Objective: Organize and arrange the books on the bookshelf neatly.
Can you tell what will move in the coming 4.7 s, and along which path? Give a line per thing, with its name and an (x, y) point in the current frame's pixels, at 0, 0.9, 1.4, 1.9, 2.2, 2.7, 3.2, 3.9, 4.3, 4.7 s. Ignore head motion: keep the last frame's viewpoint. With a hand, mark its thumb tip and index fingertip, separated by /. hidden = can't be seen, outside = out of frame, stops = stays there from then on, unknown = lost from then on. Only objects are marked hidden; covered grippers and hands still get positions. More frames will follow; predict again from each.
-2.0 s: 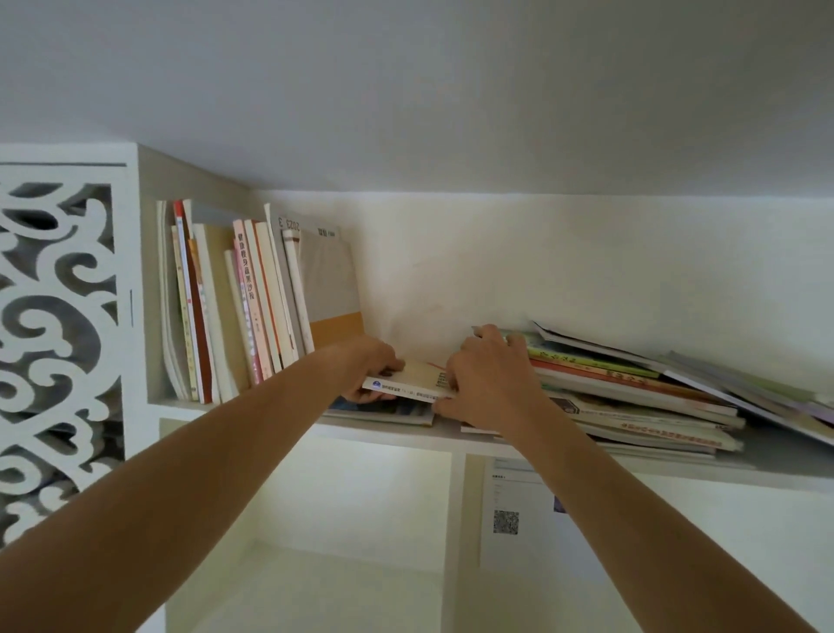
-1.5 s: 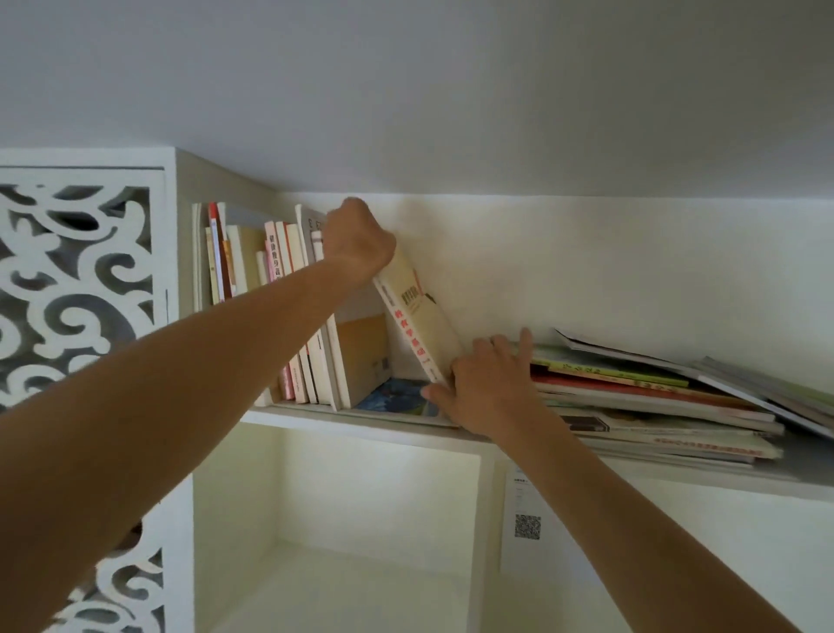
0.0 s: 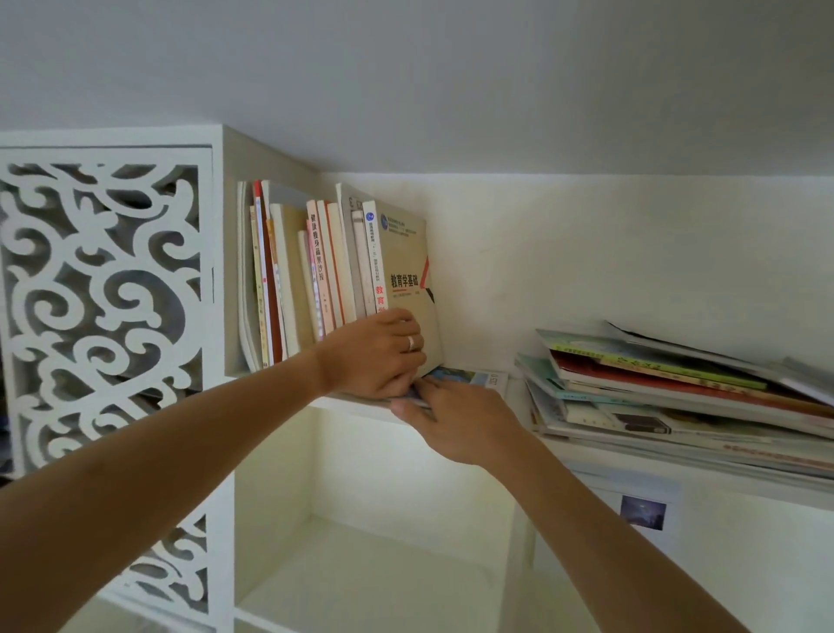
magazine with blue mountain picture: (456, 381) (473, 381) (478, 389) (448, 391) (464, 393) (415, 396) (422, 399) (410, 404) (409, 409) (395, 431)
left hand: (419, 367)/(400, 361) (392, 336)/(403, 313) (392, 338)/(398, 315) (390, 339)/(397, 314) (392, 339)/(398, 315) (391, 338)/(397, 316) (394, 339)/(401, 317) (369, 361)/(414, 342) (363, 343)/(405, 329) (380, 386)/(419, 349)
right hand: (396, 400)/(413, 396) (401, 380)/(404, 389) (401, 397)/(402, 396) (366, 415)/(382, 406) (370, 396)/(389, 397) (374, 412)/(397, 399) (390, 429)/(395, 422) (379, 405)/(371, 388) (399, 438)/(388, 428) (364, 434)/(360, 405)

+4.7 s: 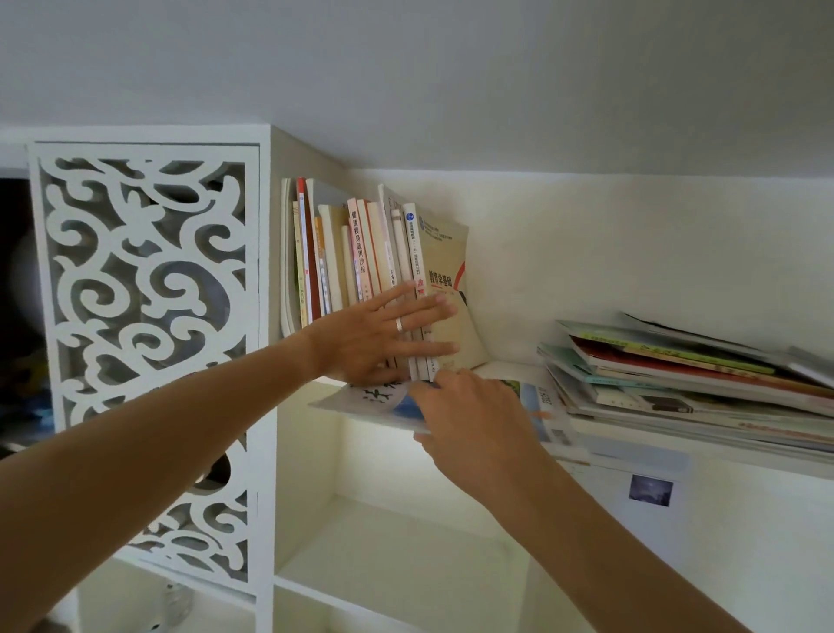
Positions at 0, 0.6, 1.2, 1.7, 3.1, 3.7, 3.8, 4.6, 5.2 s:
magazine with blue mountain picture: (450, 407) (448, 402) (413, 431) (560, 247) (446, 267) (463, 278) stops
small picture books with green spines: (667, 350) (667, 350) (667, 350) (667, 350) (667, 350) (718, 345) (721, 342) (644, 262) (482, 272)
left hand: (418, 371)/(455, 336) (419, 361)/(445, 352) (398, 316)/(413, 297) (346, 244)/(361, 227) (472, 313)/(458, 302) (647, 350)/(639, 312) (643, 347)/(654, 308) (583, 250)/(598, 253) (455, 275)/(468, 268)
right hand: (414, 411)/(408, 386) (419, 411)/(414, 395) (412, 375)/(411, 358) (593, 241)/(600, 230) (484, 331)/(478, 337) (686, 360)/(700, 340) (686, 358)/(699, 334) (634, 322)/(638, 268) (460, 345)/(479, 312)

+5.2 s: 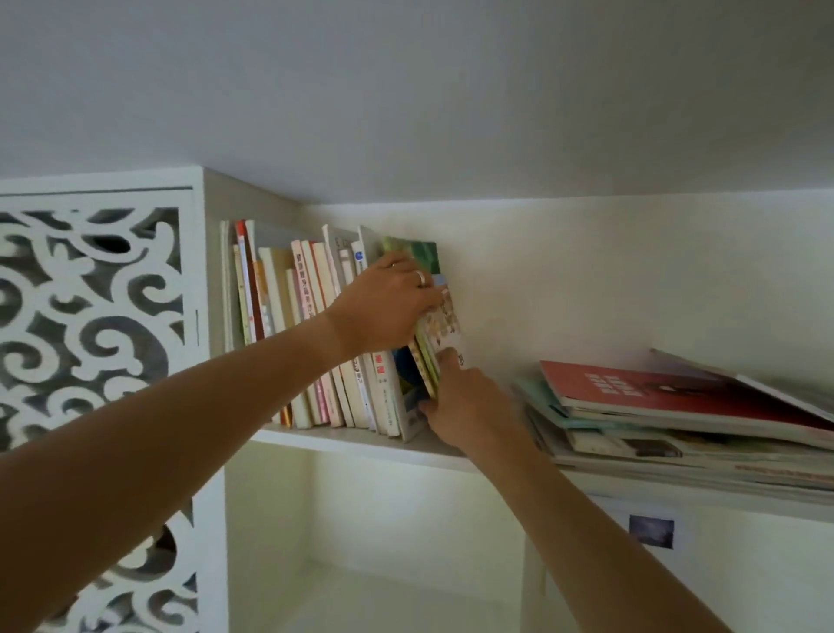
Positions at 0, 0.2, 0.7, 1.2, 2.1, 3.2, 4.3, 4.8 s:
small picture books with green spines: (430, 313) (413, 322) (412, 325) (420, 376) stops
bunch of books with red cover: (665, 397) (665, 397) (665, 397) (704, 411) (591, 325) (431, 334) (466, 332) (466, 332)
beige books with brown corner trim: (684, 450) (684, 450) (684, 450) (684, 450) (684, 450) (684, 450) (684, 450) (712, 450)
left hand: (412, 313)/(428, 305) (415, 335)/(421, 321) (446, 342)/(434, 329) (638, 427)/(629, 395) (534, 309)/(560, 303) (397, 300)/(449, 238) (562, 363)/(547, 370) (626, 453)/(648, 419)
right hand: (423, 390)/(443, 351) (415, 395)/(440, 360) (436, 400)/(444, 406) (672, 382)/(673, 360) (586, 383)/(591, 344) (448, 391)/(471, 365) (581, 346)/(575, 353) (660, 410)/(686, 443)

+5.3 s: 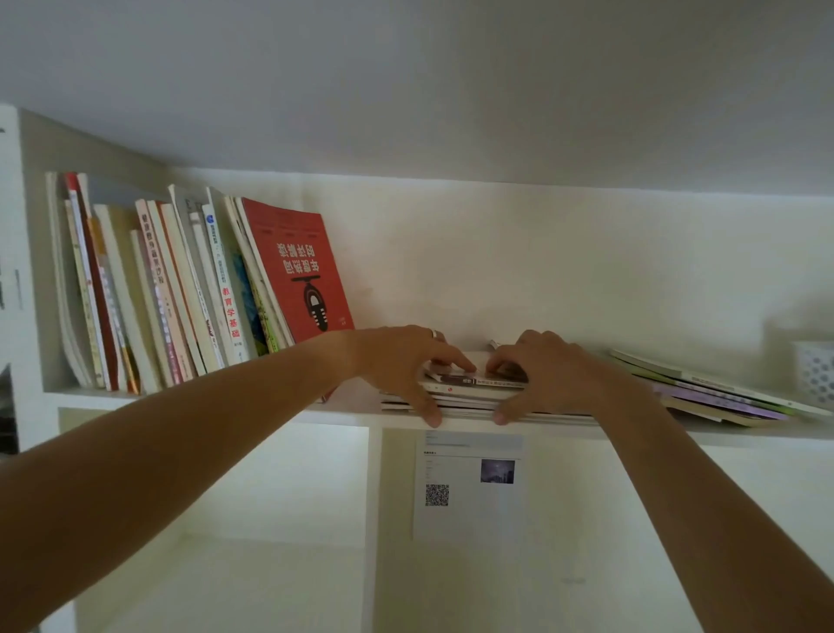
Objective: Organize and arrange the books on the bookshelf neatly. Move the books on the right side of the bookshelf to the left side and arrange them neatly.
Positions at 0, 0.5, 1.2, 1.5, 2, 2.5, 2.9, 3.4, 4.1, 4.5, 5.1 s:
bunch of magazines with blue and red patterned cover: (482, 409) (477, 381) (388, 299) (339, 258) (292, 306) (271, 289) (266, 274) (277, 291) stops
beige books with brown corner trim: (482, 384) (483, 365) (402, 288) (354, 247) (307, 297) (294, 286) (300, 281) (309, 282) (331, 298) stops
bunch of purple, green and white books: (704, 392) (704, 392) (704, 392) (704, 392) (704, 392) (704, 392) (704, 392) (704, 392) (661, 393) (651, 388) (584, 388)
left hand: (443, 419)/(473, 365) (434, 387)/(467, 351) (364, 287)/(412, 269) (322, 209)/(363, 163) (312, 254)/(327, 241) (311, 301)/(324, 286) (317, 302)/(316, 293) (365, 309)/(350, 310) (671, 440)/(643, 386) (586, 388)/(577, 383) (545, 414)/(549, 375)
right hand: (489, 423)/(485, 372) (485, 407)/(489, 350) (393, 322)/(427, 311) (352, 290)/(380, 301) (274, 352)/(339, 292) (253, 368)/(338, 303) (254, 371)/(336, 306) (349, 363)/(372, 347) (617, 361)/(638, 394) (624, 361)/(641, 387) (565, 360)/(561, 379)

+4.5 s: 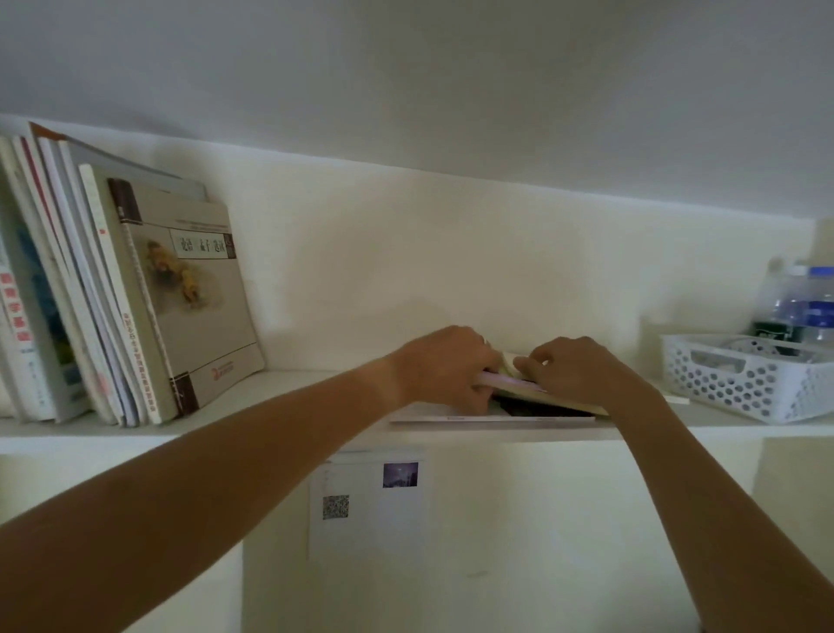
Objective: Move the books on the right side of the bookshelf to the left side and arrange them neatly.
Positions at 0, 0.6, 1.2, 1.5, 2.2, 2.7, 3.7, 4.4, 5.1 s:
beige books with brown corner trim: (180, 298) (180, 298) (180, 298) (180, 298) (180, 298) (180, 298) (180, 298) (143, 294) (187, 271)
bunch of purple, green and white books: (534, 392) (470, 393) (443, 344) (298, 315) (231, 302) (230, 304) (247, 305) (257, 293) (288, 282)
left hand: (479, 390)/(470, 385) (437, 419)/(444, 376) (373, 321)/(412, 304) (212, 268)/(261, 240) (130, 263)/(155, 204) (106, 289)/(114, 223) (113, 315)/(71, 254) (130, 325)/(86, 264) (117, 315)/(79, 256)
right hand: (518, 359)/(534, 384) (459, 361)/(457, 380) (446, 379)/(453, 339) (291, 365)/(318, 344) (121, 338)/(227, 303) (100, 378)/(217, 293) (138, 365)/(219, 289) (175, 347)/(232, 270) (199, 350)/(204, 300)

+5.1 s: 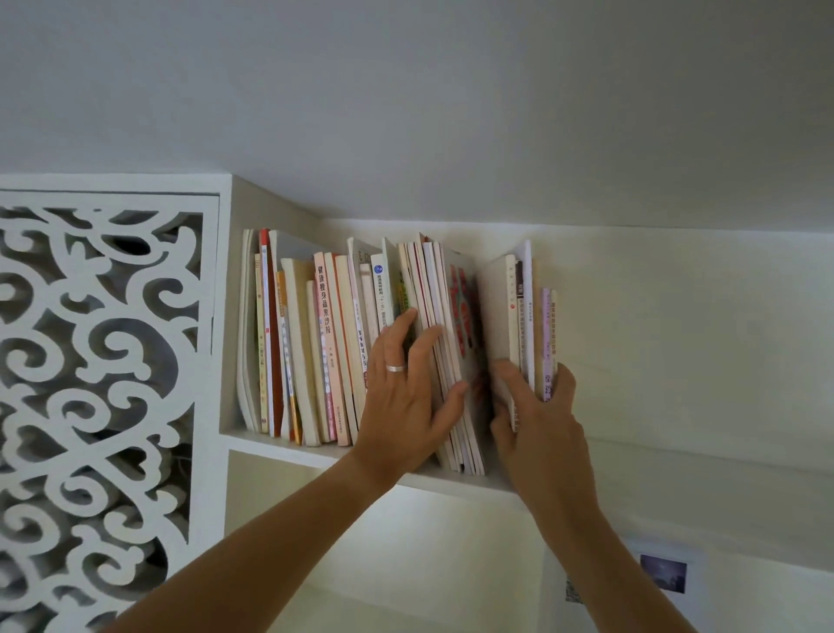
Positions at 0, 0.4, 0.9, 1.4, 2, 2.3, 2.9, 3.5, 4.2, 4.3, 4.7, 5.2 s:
bunch of books with red cover: (417, 294) (417, 294) (428, 354) (430, 356) (435, 359) (439, 361) (419, 373) (422, 383) (395, 325) (385, 333) (383, 406) (370, 427)
bunch of magazines with blue and red patterned cover: (453, 352) (453, 352) (456, 356) (456, 358) (459, 363) (463, 364) (453, 370) (454, 380) (439, 342) (439, 349) (441, 407) (435, 422)
bunch of purple, green and white books: (541, 342) (541, 340) (530, 339) (529, 337) (528, 337) (528, 340) (521, 335) (520, 336) (515, 341) stops
left hand: (461, 376)/(436, 327) (462, 267)/(424, 220) (386, 258)/(422, 242) (406, 285)/(423, 239) (469, 293)/(407, 234) (463, 304)/(425, 266) (399, 161)/(398, 236) (428, 270)/(405, 268) (445, 332)/(407, 329) (422, 278)/(405, 321) (450, 314)/(419, 322) (452, 362)/(422, 367)
right hand: (499, 408)/(506, 363) (502, 407)/(505, 362) (496, 411)/(497, 366) (496, 412)/(497, 368) (495, 410)/(498, 363) (497, 412)/(498, 362) (490, 407)/(495, 360) (493, 404)/(494, 359) (495, 413)/(489, 366) (491, 413)/(487, 366) (469, 412)/(490, 370) (478, 408)/(497, 368)

